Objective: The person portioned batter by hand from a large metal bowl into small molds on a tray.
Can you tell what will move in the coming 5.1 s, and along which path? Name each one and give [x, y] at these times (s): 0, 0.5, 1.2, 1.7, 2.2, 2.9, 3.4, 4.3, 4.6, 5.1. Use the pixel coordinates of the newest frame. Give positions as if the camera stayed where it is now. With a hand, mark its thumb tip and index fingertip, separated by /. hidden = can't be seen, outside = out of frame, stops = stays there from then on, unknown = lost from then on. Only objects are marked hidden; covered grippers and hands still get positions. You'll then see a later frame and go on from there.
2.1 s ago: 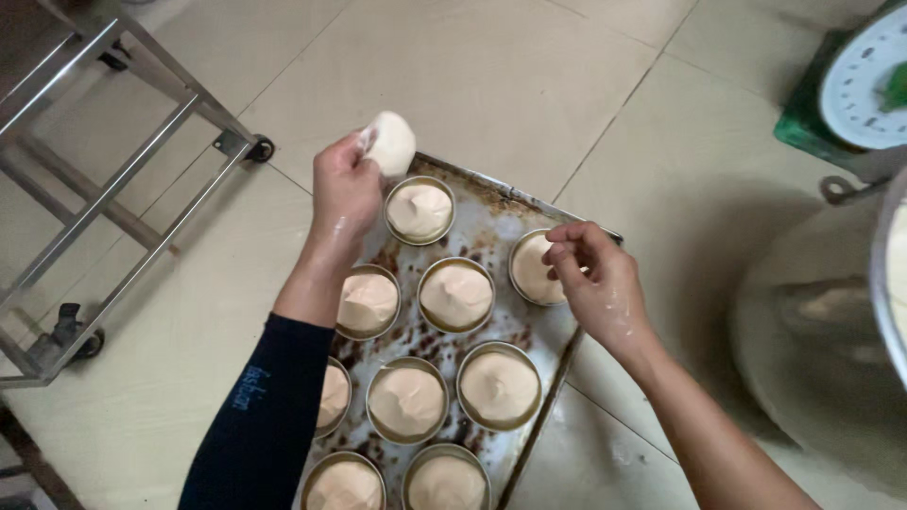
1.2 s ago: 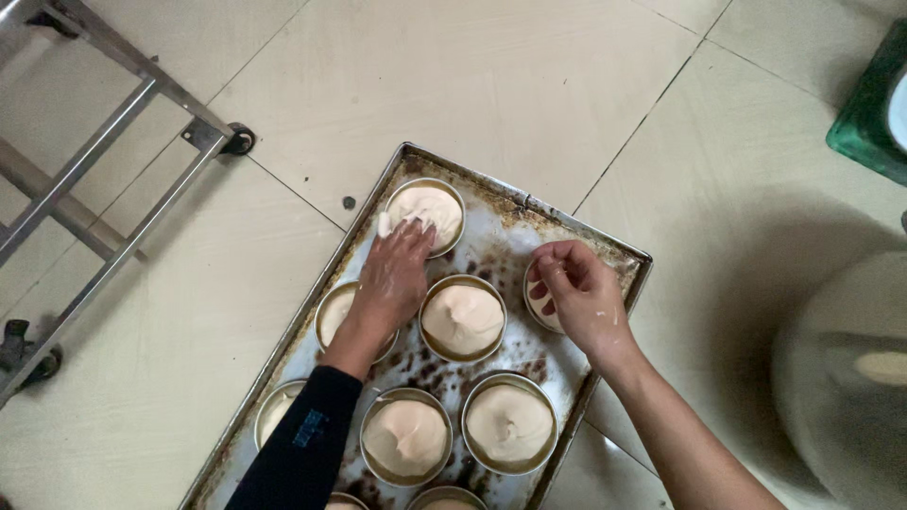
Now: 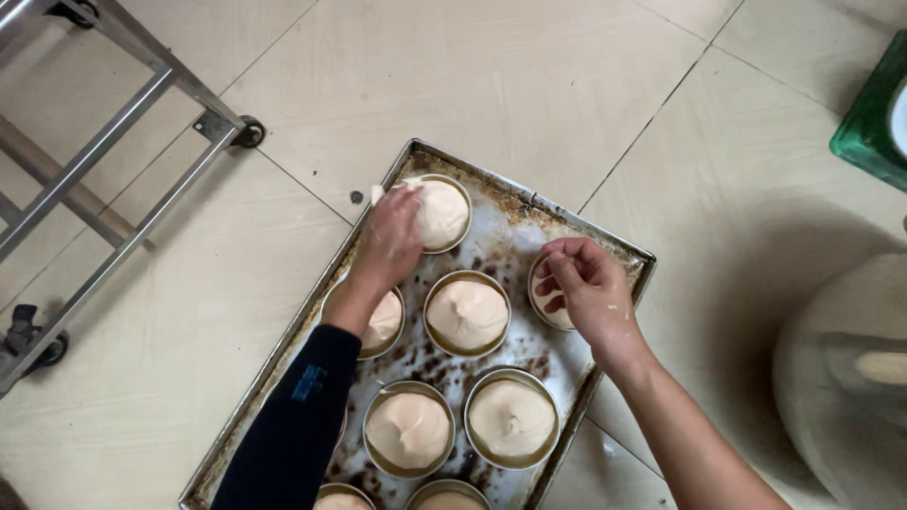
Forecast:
large metal mixing bowl: [850, 377] [850, 377] [850, 377] [850, 377] [850, 377] [850, 377] [850, 377] [850, 377] [850, 377] outside
left hand: [407, 217]/[417, 191] [429, 249]/[441, 216] [409, 222]/[418, 179] [409, 262]/[422, 211] [406, 208]/[406, 156] [401, 224]/[388, 177] [403, 214]/[393, 169] outside outside outside
right hand: [554, 256]/[545, 253] [557, 257]/[547, 258] [555, 258]/[545, 260] [557, 261]/[543, 262] [555, 264]/[544, 267] [552, 266]/[542, 268] [547, 268]/[538, 269] outside outside outside

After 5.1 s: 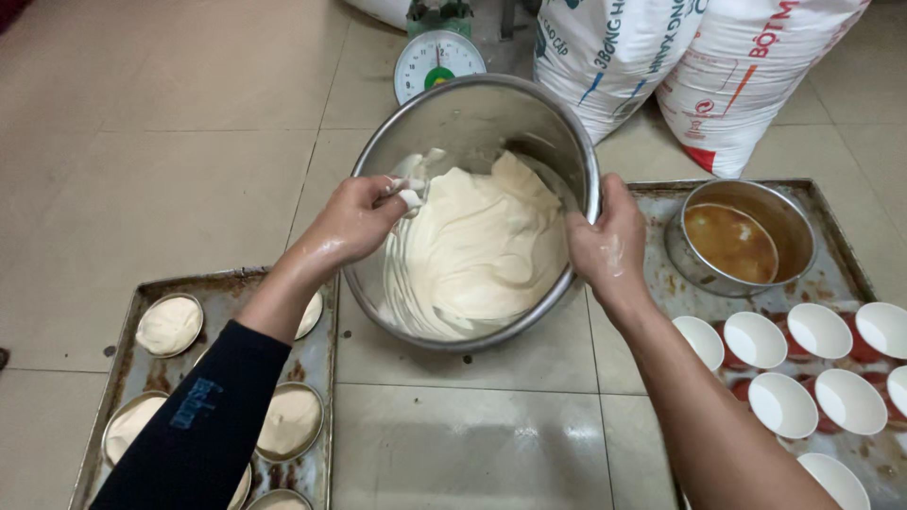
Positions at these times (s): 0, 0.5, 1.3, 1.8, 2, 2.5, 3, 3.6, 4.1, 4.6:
large metal mixing bowl: [475, 213] [464, 256] [444, 262] [485, 194] [498, 187] [519, 206] stops
left hand: [404, 203]/[412, 196] [449, 285]/[450, 280] [489, 313]/[483, 309] [479, 250]/[495, 268] [392, 205]/[424, 210] [162, 360]/[179, 340] [202, 350]/[207, 330] [234, 385]/[240, 351] [210, 377]/[222, 338] [230, 373]/[242, 342]
right hand: [576, 211]/[592, 208] [542, 193]/[562, 200] [518, 212]/[541, 220] [593, 209]/[604, 197] [599, 226]/[606, 211] [412, 219]/[418, 210] [281, 308]/[282, 297] [282, 325]/[285, 321] [290, 326]/[292, 324] [287, 332]/[290, 331]

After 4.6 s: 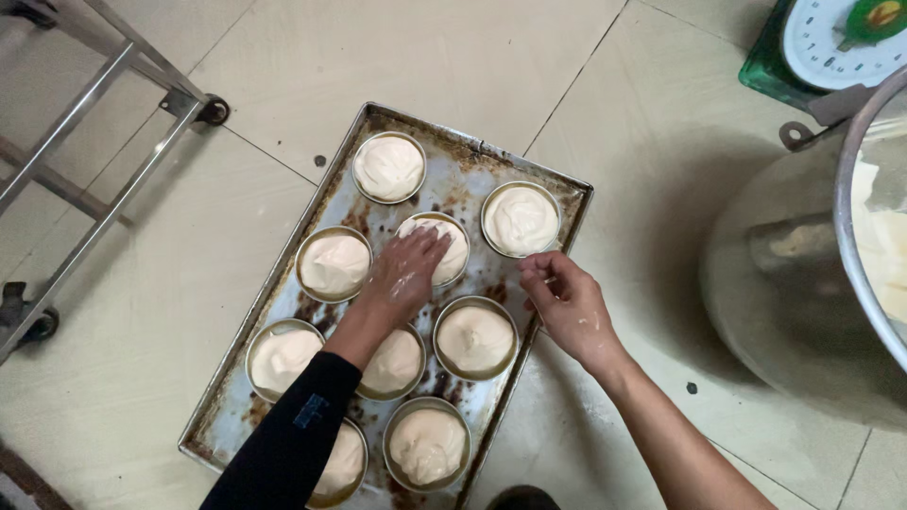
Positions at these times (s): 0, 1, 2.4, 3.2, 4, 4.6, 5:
large metal mixing bowl: [819, 248] [819, 248] [819, 248] [825, 190] [740, 309] [749, 331] [758, 334]
left hand: [423, 268]/[444, 239] [414, 305]/[432, 264] [389, 196]/[400, 175] outside [779, 367]/[776, 344] [668, 346]/[666, 338] [727, 389]/[728, 378]
right hand: [525, 274]/[520, 270] [528, 274]/[521, 271] [546, 261]/[539, 258] outside outside outside outside

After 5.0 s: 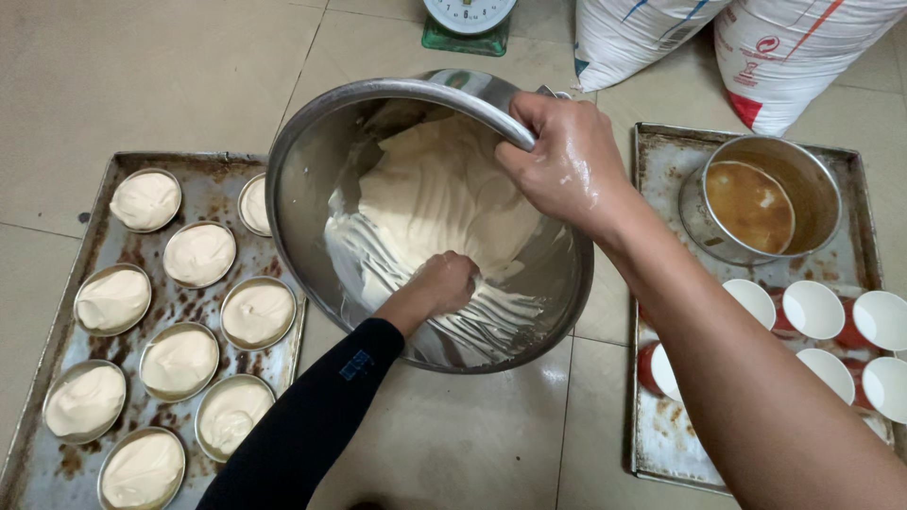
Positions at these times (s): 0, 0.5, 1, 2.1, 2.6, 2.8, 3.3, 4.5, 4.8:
large metal mixing bowl: [429, 224] [426, 210] [504, 136] [385, 148] stops
left hand: [465, 282]/[471, 274] [517, 272]/[519, 285] [463, 157]/[500, 168] [245, 302]/[257, 283] [258, 316]/[273, 288] [248, 326]/[262, 292] [255, 322]/[262, 292] [251, 325]/[247, 274] [240, 326]/[229, 279]
right hand: [506, 145]/[522, 140] [524, 147]/[549, 141] [637, 159]/[649, 131] [318, 262]/[328, 265] [314, 270]/[324, 276] [311, 270]/[323, 278] [313, 276]/[321, 284] [313, 299]/[313, 281] [311, 299]/[314, 279]

